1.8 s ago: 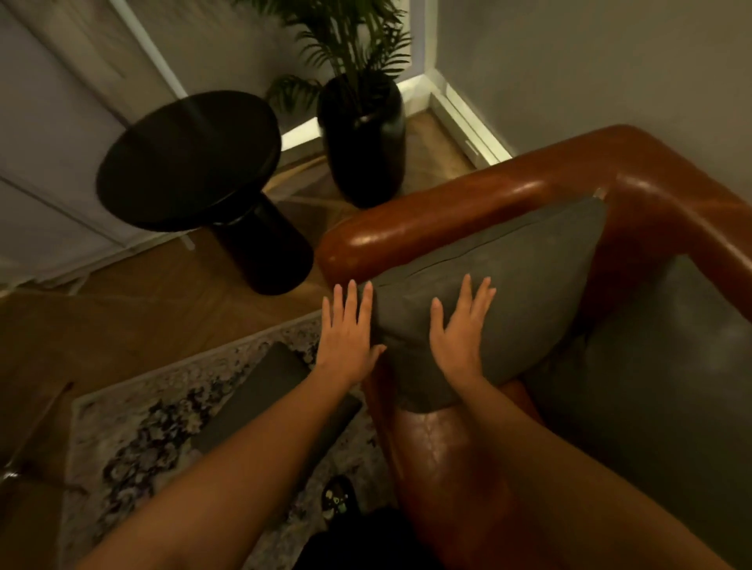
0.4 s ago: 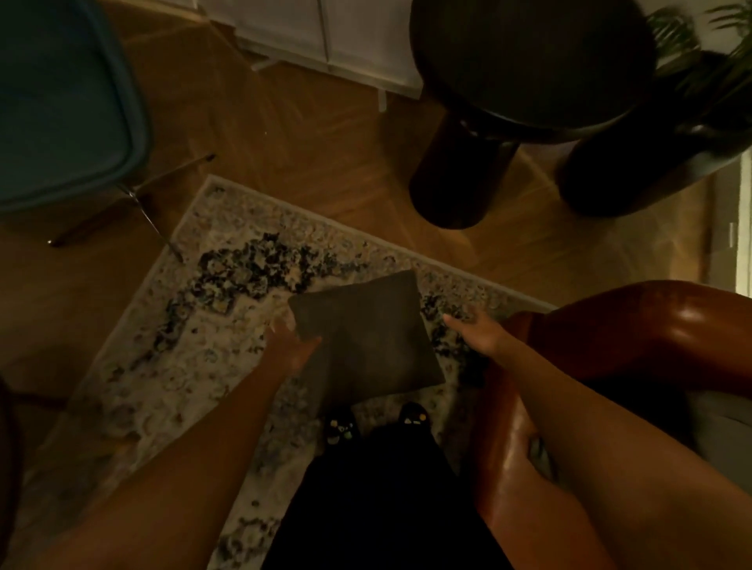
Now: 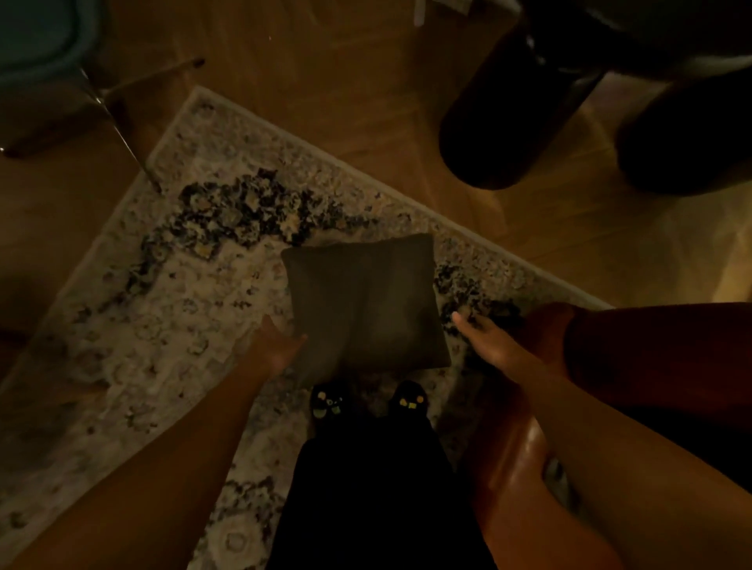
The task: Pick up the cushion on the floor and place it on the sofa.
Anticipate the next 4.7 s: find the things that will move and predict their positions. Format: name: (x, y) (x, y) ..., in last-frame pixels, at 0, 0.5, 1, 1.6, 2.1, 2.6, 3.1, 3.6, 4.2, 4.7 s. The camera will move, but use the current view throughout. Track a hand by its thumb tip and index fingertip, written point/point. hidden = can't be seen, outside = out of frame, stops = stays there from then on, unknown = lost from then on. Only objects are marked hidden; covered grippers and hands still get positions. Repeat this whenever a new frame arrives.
gray cushion with zipper: (365, 308) (365, 308) (364, 304) (364, 304) (357, 303) (363, 278) (462, 242) outside hidden hidden
left hand: (303, 334)/(265, 315) (312, 329)/(280, 318) (333, 304)/(304, 303) (322, 291)/(302, 300) (306, 286)/(289, 295) (286, 267)/(275, 271) (287, 207)/(262, 196) unknown
right hand: (453, 308)/(474, 315) (410, 308)/(430, 309) (408, 284)/(420, 288) (402, 284)/(414, 285) (401, 283)/(412, 282) (430, 251)/(442, 242) (653, 225)/(660, 193) unknown

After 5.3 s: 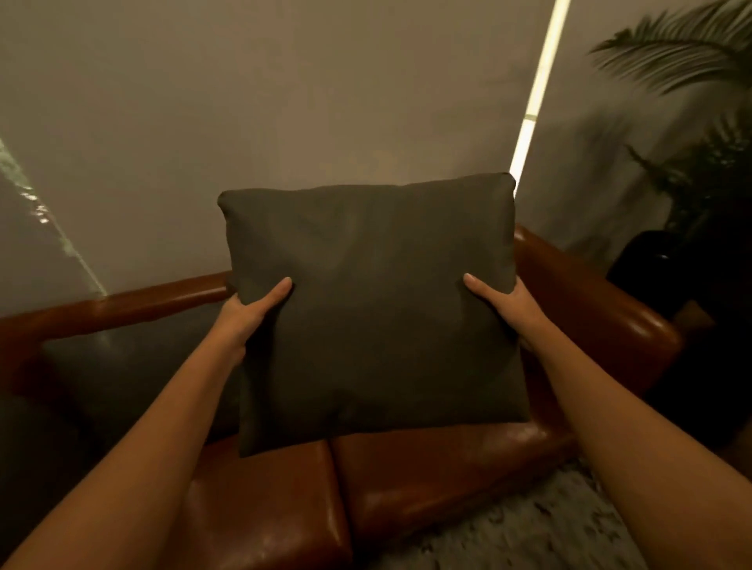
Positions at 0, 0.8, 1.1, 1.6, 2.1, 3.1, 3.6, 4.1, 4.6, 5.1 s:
gray cushion with zipper: (376, 309) (608, 306) (645, 307) (628, 312) (597, 313) (555, 318) (559, 316) (562, 297) (554, 304) (560, 310)
left hand: (290, 276)/(274, 282) (551, 258)/(532, 257) (575, 268)/(570, 271) (587, 248)/(554, 275) (548, 263)/(553, 282) (517, 274)/(501, 284) (520, 282)/(496, 293) (546, 309)/(505, 311) (515, 305)/(495, 313) (524, 316)/(507, 318)
right hand: (464, 274)/(483, 266) (706, 322)/(743, 340) (711, 342)/(739, 347) (664, 365)/(695, 370) (620, 373)/(661, 378) (559, 369)/(585, 380) (546, 367)/(557, 392) (559, 303)/(567, 293) (541, 290)/(570, 268) (544, 291)/(564, 270)

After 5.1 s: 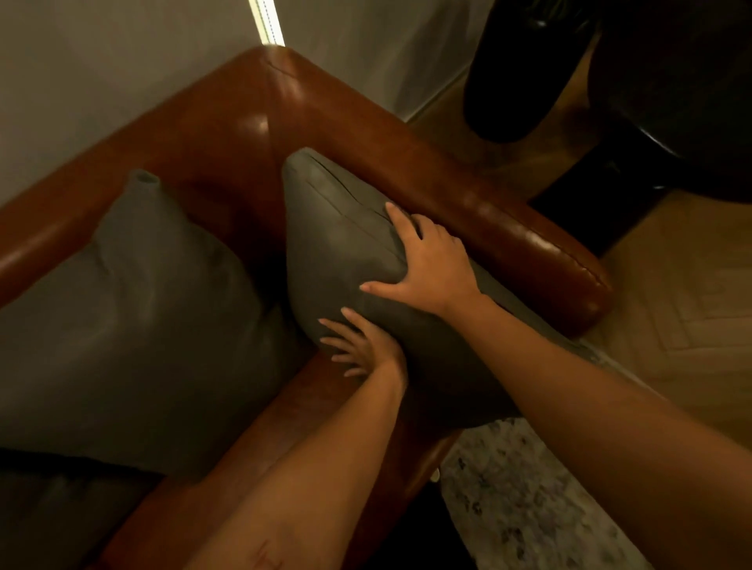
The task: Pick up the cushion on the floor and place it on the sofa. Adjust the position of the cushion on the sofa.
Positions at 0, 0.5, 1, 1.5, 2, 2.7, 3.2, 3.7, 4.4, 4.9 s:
gray cushion with zipper: (405, 308) (401, 301) (406, 300) (408, 292) (408, 297) (389, 284) (403, 290) (402, 261) stops
gray square cushion: (147, 347) (147, 347) (147, 347) (147, 347) (147, 347) (147, 347) (147, 347) (147, 347) (147, 347) (129, 328)
left hand: (348, 316)/(321, 321) (358, 315)/(332, 303) (378, 268)/(339, 233) (382, 248)/(356, 211) (323, 314)/(295, 332) (336, 309)/(328, 321) (316, 312)/(285, 313) (159, 419)/(96, 420) (201, 456)/(87, 373) (166, 394)/(72, 346)
right hand: (362, 282)/(392, 200) (367, 278)/(400, 194) (423, 366)/(417, 297) (424, 336)/(424, 275) (435, 264)/(469, 222) (394, 275)/(411, 252) (393, 270)/(415, 225) (209, 317)/(215, 241) (238, 433)/(142, 347) (226, 387)/(124, 318)

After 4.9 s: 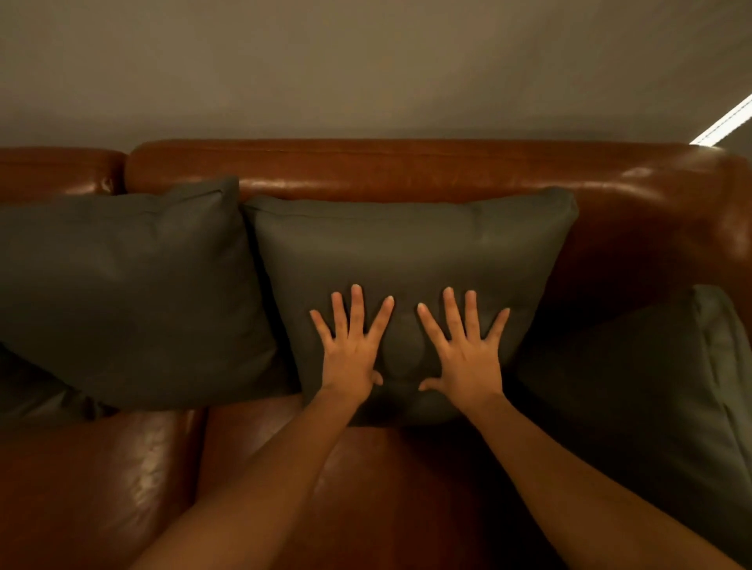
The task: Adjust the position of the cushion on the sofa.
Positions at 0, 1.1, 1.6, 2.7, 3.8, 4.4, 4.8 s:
gray square cushion: (405, 300) (415, 314) (408, 294) (416, 314) (404, 282) (411, 289) (413, 300)
left hand: (386, 374)/(383, 295) (388, 345)/(372, 218) (379, 291)/(377, 179) (365, 306)/(335, 229) (375, 355)/(390, 308) (372, 389)/(385, 314) (350, 329)/(291, 293)
right hand: (426, 412)/(421, 298) (423, 337)/(442, 222) (425, 298)/(454, 216) (442, 309)/(469, 236) (421, 367)/(429, 276) (417, 359)/(439, 287) (489, 312)/(543, 275)

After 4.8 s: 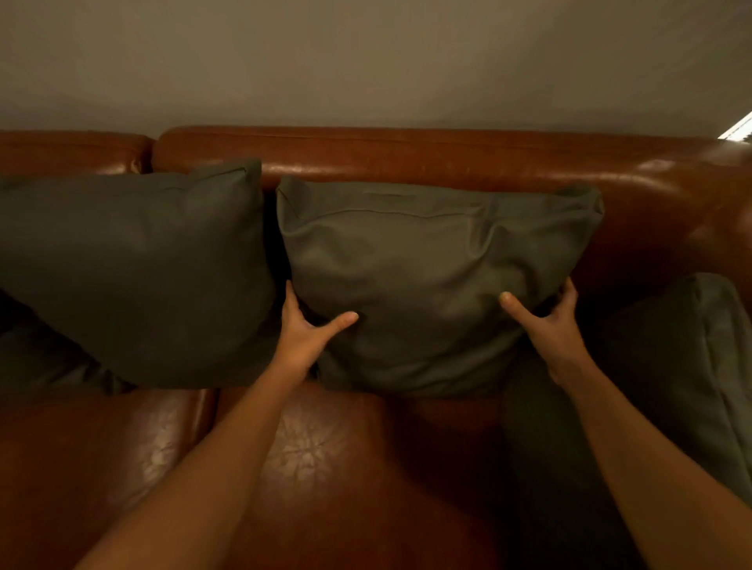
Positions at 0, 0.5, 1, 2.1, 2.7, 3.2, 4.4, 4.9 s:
gray square cushion: (423, 286) (428, 283) (439, 292) stops
gray square cushion: (141, 276) (141, 276) (141, 276) (141, 276) (141, 276) (141, 276) (153, 253) (142, 259)
left hand: (359, 309)/(304, 275) (370, 299)/(333, 268) (329, 357)/(260, 318) outside outside (66, 429)/(45, 296) (148, 321)/(117, 242) (123, 318)/(26, 267)
right hand: (499, 296)/(555, 264) (487, 294)/(547, 251) (471, 310)/(567, 259) (20, 500)/(125, 366) (130, 415)/(235, 315) (152, 405)/(103, 279) (192, 333)/(166, 237) (188, 312)/(250, 260)

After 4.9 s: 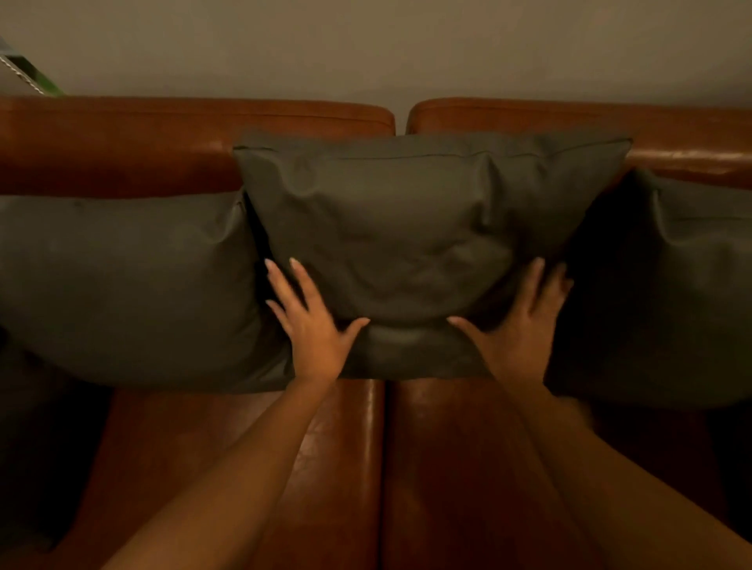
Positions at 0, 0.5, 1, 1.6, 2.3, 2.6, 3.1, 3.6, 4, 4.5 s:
gray square cushion: (421, 253) (421, 254) (422, 250) (432, 250) (440, 268) (440, 268) (422, 289) (425, 284) (430, 280) (432, 285)
left hand: (374, 315)/(291, 258) (343, 312)/(309, 271) (352, 310)/(320, 273) (347, 310)/(325, 278) (346, 299)/(274, 250) (418, 235)/(378, 112) (397, 259)/(342, 218) (383, 253)/(332, 156) (405, 307)/(365, 200) (358, 371)/(319, 295)
right hand: (450, 311)/(534, 256) (483, 299)/(503, 268) (488, 305)/(506, 281) (498, 301)/(527, 274) (530, 279)/(588, 273) (452, 230)/(491, 107) (424, 251)/(469, 213) (485, 234)/(527, 188) (443, 269)/(483, 206) (445, 352)/(483, 299)

